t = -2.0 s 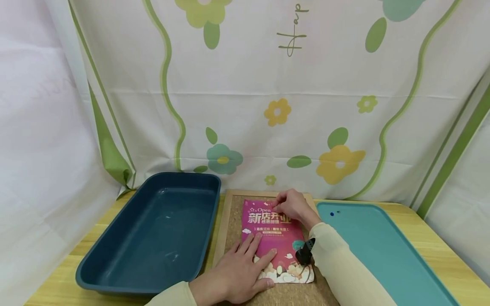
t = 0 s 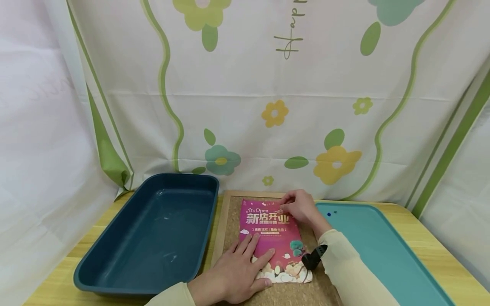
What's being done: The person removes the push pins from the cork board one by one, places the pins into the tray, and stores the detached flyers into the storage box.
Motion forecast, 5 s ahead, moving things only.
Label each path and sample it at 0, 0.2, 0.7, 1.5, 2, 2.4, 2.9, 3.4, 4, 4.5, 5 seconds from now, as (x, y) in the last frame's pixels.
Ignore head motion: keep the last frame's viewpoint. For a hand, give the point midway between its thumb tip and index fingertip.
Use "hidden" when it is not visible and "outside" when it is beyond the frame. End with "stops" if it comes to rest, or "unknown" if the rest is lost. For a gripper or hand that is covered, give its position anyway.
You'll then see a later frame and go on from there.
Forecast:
red push pin: (279, 204) (284, 203) (304, 205) (330, 213) (338, 216) (337, 217) (337, 217) (337, 218) (336, 217) hidden hidden
right hand: (281, 207) (286, 206) (308, 209) (333, 215) (343, 218) (342, 219) (341, 219) (340, 219) (341, 220) (337, 215) (314, 204)

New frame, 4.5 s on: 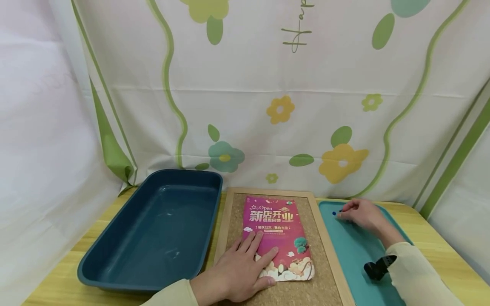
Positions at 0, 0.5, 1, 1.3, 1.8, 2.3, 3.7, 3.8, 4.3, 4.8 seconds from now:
right hand: (342, 214) (319, 203) (298, 201) (293, 202) (291, 205) (290, 204) (291, 205) stops

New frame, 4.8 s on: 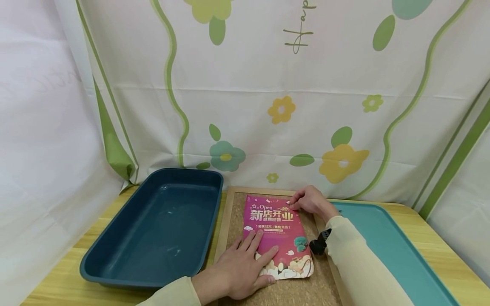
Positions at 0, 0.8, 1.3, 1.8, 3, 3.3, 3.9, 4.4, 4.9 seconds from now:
green push pin: (290, 203) (295, 203) (303, 199) (317, 200) (347, 215) stops
right hand: (292, 208) (298, 207) (304, 203) (319, 204) (351, 216) (351, 217) (350, 217) (350, 217) (347, 205)

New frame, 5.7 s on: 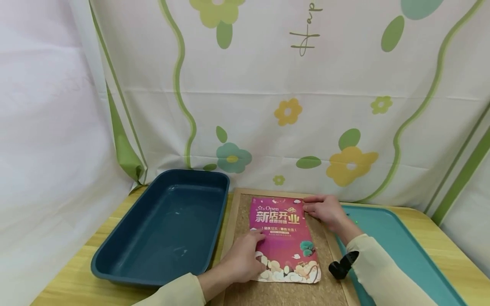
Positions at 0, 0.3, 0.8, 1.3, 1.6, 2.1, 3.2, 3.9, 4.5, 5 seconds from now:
pink promotional flyer: (281, 236) (281, 236) (281, 236) (286, 238) (282, 231) (282, 226) (269, 210) (252, 204) (230, 202) (210, 203)
left hand: (267, 255) (260, 247) (253, 241) (254, 242) (251, 243) (249, 237) (237, 217) (219, 209) (197, 205) (175, 206)
right hand: (306, 205) (304, 205) (304, 207) (305, 207) (307, 204) (307, 200) (297, 188) (280, 183) (261, 181) (243, 182)

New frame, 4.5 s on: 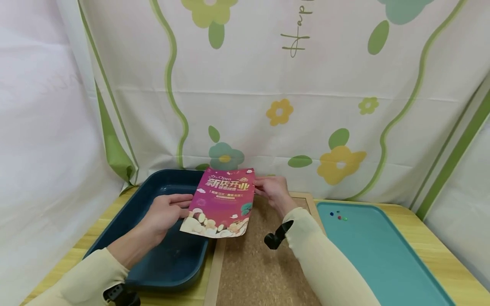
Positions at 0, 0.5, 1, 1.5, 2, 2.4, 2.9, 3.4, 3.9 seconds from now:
pink promotional flyer: (223, 201) (203, 203) (190, 204) (180, 207) (179, 212) (178, 216) (178, 216) (177, 218) hidden
left hand: (190, 205) (167, 206) (152, 204) (142, 210) (141, 219) (142, 223) stops
right hand: (253, 180) (236, 181) (223, 180) (212, 182) (208, 185) (207, 188) stops

